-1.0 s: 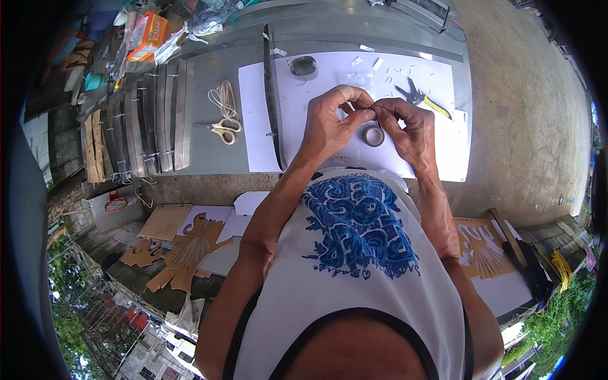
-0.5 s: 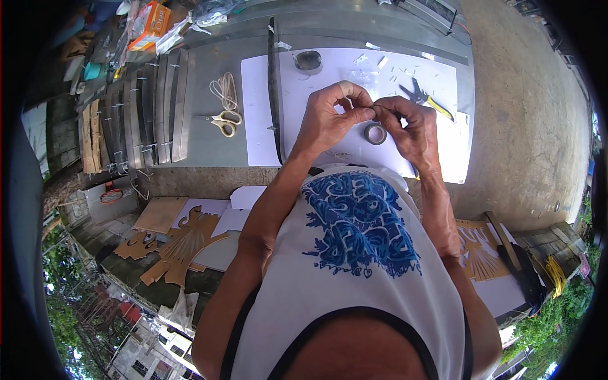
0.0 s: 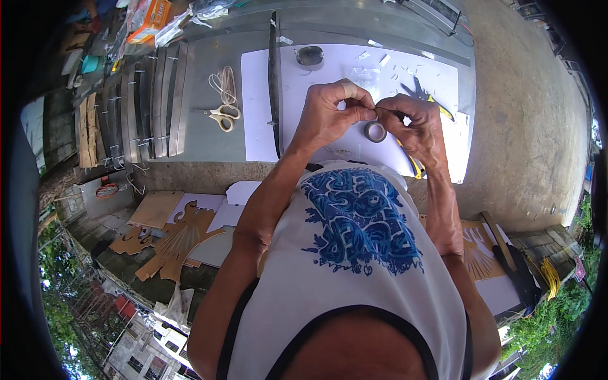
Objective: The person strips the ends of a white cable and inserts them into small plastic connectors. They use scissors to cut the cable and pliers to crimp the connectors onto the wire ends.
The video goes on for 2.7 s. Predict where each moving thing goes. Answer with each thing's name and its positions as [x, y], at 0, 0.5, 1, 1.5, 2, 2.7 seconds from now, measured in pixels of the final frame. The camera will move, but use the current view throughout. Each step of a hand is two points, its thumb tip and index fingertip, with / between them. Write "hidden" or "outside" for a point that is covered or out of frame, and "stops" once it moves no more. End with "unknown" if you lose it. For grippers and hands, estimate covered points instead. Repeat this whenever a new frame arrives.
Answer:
short thin white cable: [376, 109] [378, 113] [377, 103] [374, 100] [376, 101] [385, 100]
left hand: [373, 116]/[370, 107] [374, 117]/[372, 109] [370, 100]/[372, 94] [360, 87]/[358, 85] [361, 84]/[359, 84] [376, 96]/[380, 93]
right hand: [385, 114]/[378, 109] [381, 114]/[374, 113] [383, 105]/[377, 105] [389, 112]/[384, 109] [396, 118]/[390, 116] [402, 100]/[396, 101]

